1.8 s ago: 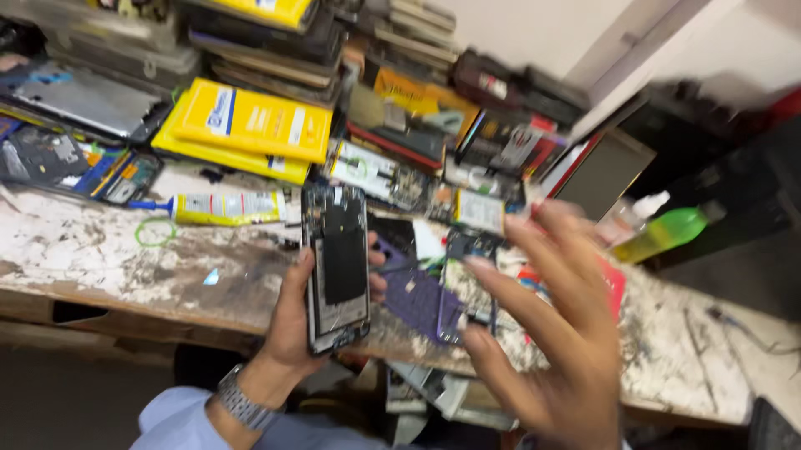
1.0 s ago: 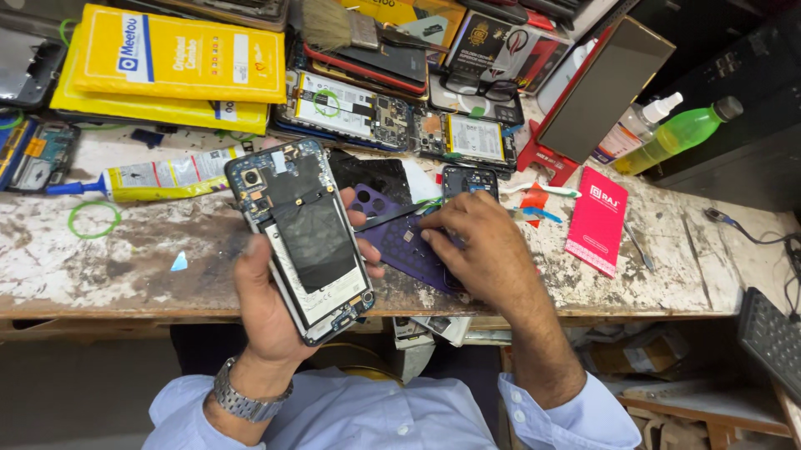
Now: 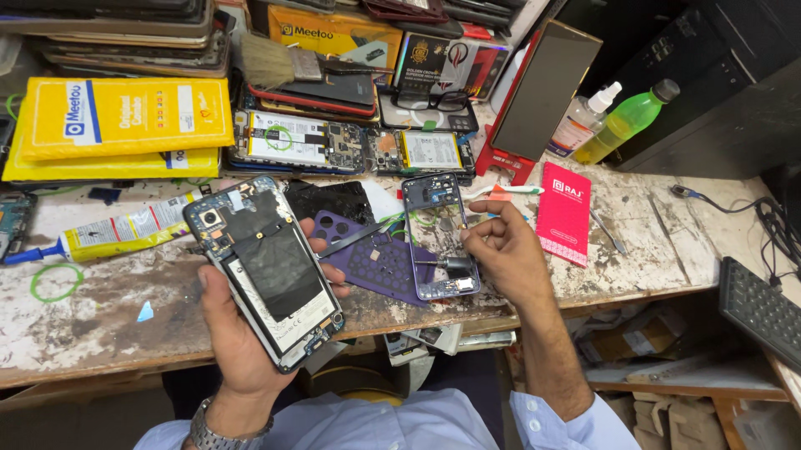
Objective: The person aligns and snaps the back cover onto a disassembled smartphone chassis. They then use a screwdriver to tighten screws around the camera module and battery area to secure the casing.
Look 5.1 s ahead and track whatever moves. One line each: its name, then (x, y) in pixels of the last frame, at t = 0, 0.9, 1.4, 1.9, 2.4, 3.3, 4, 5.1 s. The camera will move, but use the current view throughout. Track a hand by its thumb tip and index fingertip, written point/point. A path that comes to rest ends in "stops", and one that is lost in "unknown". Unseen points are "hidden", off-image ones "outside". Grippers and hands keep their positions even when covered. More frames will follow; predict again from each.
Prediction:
opened smartphone chassis: (264, 273) (357, 247) (367, 218) (370, 229) (362, 258) (369, 281) (370, 278) (371, 274)
purple phone housing frame: (439, 236) (448, 257) (455, 221) (464, 235) (462, 243) (359, 276) (361, 279) (375, 283)
left hand: (196, 266)/(300, 222) (308, 211)/(385, 195) (317, 182)/(399, 174) (315, 194)/(401, 185) (308, 235)/(397, 221) (342, 265)/(391, 242) stops
right hand: (465, 235)/(472, 209) (476, 262)/(479, 221) (476, 232)/(479, 204) (499, 218)/(444, 208) (499, 235)/(455, 204) (393, 289)/(370, 251) (392, 285)/(369, 249) (404, 284)/(380, 245)

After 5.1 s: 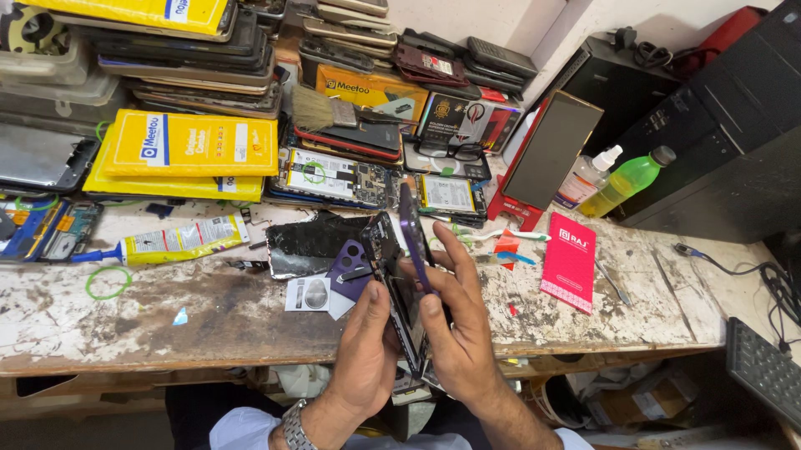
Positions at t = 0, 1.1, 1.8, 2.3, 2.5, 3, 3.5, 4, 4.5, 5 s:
opened smartphone chassis: (394, 294) (395, 293) (396, 297) (393, 295) (388, 290) (388, 280) (383, 282) (393, 277) (354, 273) (351, 271)
purple phone housing frame: (417, 269) (412, 265) (416, 272) (404, 276) (403, 274) (393, 276) (388, 279) (396, 275) (354, 273) (351, 271)
left hand: (372, 285)/(408, 271) (373, 284)/(410, 269) (374, 283)/(412, 267) (373, 288)/(410, 268) (370, 289)/(397, 262) (372, 307)/(387, 253) (367, 308)/(382, 249) (373, 305)/(392, 253) (313, 289)/(366, 224) (302, 291)/(366, 220)
right hand: (426, 297)/(406, 265) (421, 294)/(399, 267) (419, 302)/(396, 271) (410, 310)/(404, 274) (406, 311)/(425, 254) (376, 331)/(398, 267) (387, 324)/(399, 264) (382, 332)/(407, 266) (431, 323)/(442, 278) (413, 342)/(398, 370)

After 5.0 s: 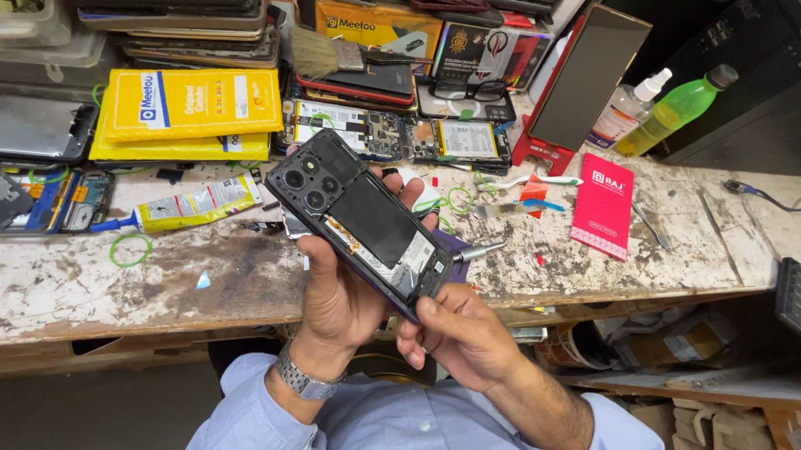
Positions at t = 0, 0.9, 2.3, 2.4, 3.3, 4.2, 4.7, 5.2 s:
opened smartphone chassis: (359, 226) (349, 241) (416, 302) (420, 294) (433, 282) (441, 276) (462, 273) (472, 278)
purple phone housing frame: (359, 226) (349, 241) (419, 302) (421, 294) (434, 282) (441, 273) (465, 275) (474, 283)
left hand: (301, 252)/(374, 169) (306, 237)/(374, 187) (433, 303)/(422, 319) (436, 302)/(422, 316) (421, 285)/(429, 265) (418, 282)/(423, 272) (451, 294)/(449, 263) (457, 299)/(461, 272)
right hand: (429, 300)/(415, 328) (444, 266)/(435, 280) (443, 259)/(423, 252) (448, 257)/(429, 253) (466, 234)/(447, 237) (496, 216)/(475, 222) (551, 245)/(523, 239) (568, 260)/(538, 259)

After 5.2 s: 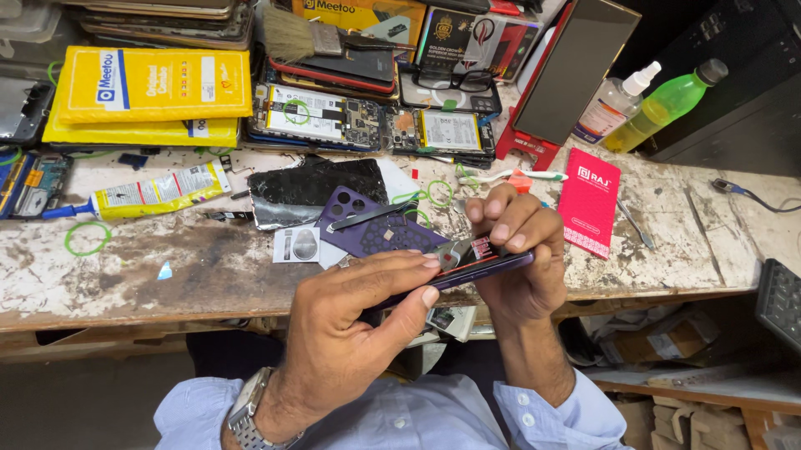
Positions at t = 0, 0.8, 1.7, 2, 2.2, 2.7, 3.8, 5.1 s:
opened smartphone chassis: (444, 275) (421, 260) (417, 261) (420, 265) (419, 267) (420, 261) (427, 254) (399, 273)
purple phone housing frame: (447, 280) (423, 262) (419, 265) (423, 271) (421, 273) (422, 266) (429, 259) (400, 285)
left hand: (428, 297)/(432, 268) (405, 282)/(402, 258) (402, 286)/(400, 261) (392, 297)/(389, 270) (390, 293)/(388, 271) (365, 297)/(363, 273) (349, 294)/(349, 264) (343, 305)/(322, 271)
right hand: (545, 256)/(515, 255) (432, 273)/(454, 222) (470, 253)/(460, 236) (484, 251)/(471, 237) (481, 257)/(468, 244) (503, 239)/(488, 228) (514, 229)/(496, 221) (491, 291)/(477, 268)

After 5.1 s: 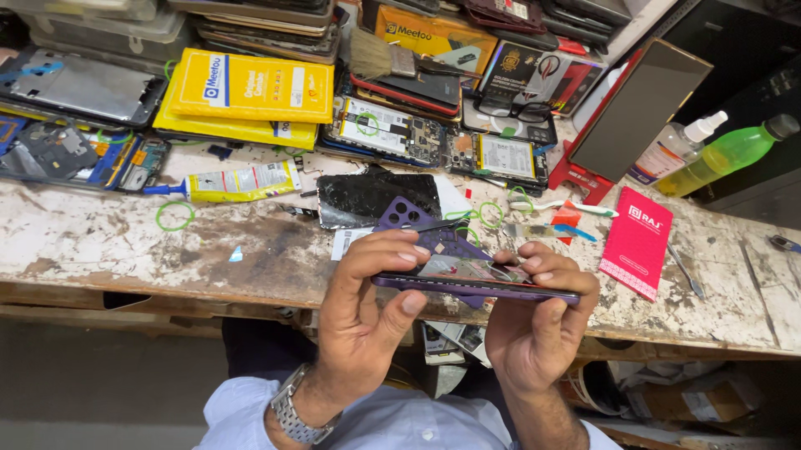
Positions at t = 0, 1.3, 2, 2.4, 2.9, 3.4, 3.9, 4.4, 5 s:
opened smartphone chassis: (473, 278) (417, 264) (411, 270) (406, 266) (405, 260) (397, 247) (376, 236) (379, 235) (448, 307)
purple phone housing frame: (473, 289) (417, 264) (411, 270) (406, 266) (405, 260) (397, 247) (376, 236) (379, 235) (448, 307)
left hand: (422, 297)/(409, 263) (397, 236)/(393, 223) (431, 255)/(417, 243) (401, 221)/(401, 213) (346, 205)/(390, 198) (319, 188)/(357, 178) (294, 191)/(319, 177) (294, 207)/(319, 181) (428, 281)/(446, 284)
right hand: (557, 308)/(543, 286) (497, 241)/(495, 206) (471, 245)/(448, 246) (446, 240)/(440, 230) (458, 223)/(444, 223) (447, 246)/(437, 246) (452, 278)/(442, 272) (460, 282)/(450, 272) (482, 233)/(478, 241)

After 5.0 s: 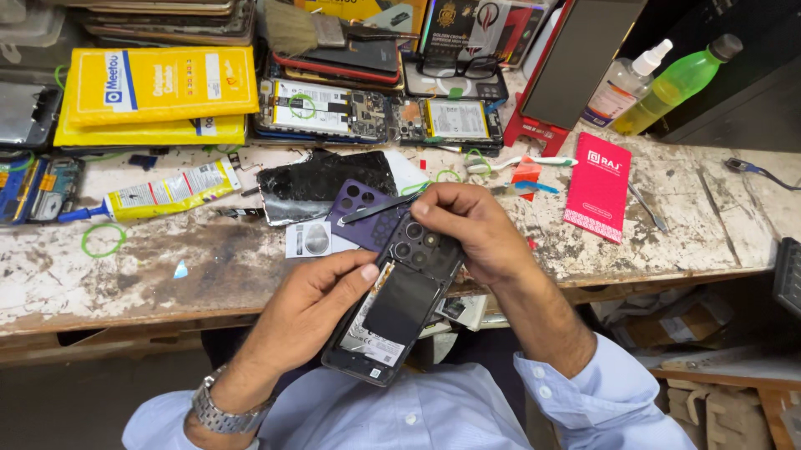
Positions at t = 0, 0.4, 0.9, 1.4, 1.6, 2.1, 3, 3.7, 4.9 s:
opened smartphone chassis: (397, 294) (393, 292) (423, 271) (408, 248) (411, 248) (405, 257) (400, 256) (379, 251) (384, 266)
purple phone housing frame: (397, 294) (393, 292) (429, 270) (419, 255) (421, 256) (415, 264) (408, 262) (389, 250) (384, 266)
left hand: (370, 273)/(392, 270) (363, 279)/(376, 269) (426, 338)/(408, 241) (426, 329)/(368, 207) (423, 332)/(371, 209) (411, 304)/(373, 215) (406, 319)/(360, 217) (393, 308)/(373, 226) (354, 258)/(391, 261)
right hand: (421, 210)/(419, 219) (432, 215)/(413, 212) (475, 179)/(440, 163) (427, 285)/(446, 160) (428, 286)/(451, 161) (421, 292)/(445, 167) (420, 307)/(445, 176) (383, 291)/(419, 171) (473, 240)/(473, 229)

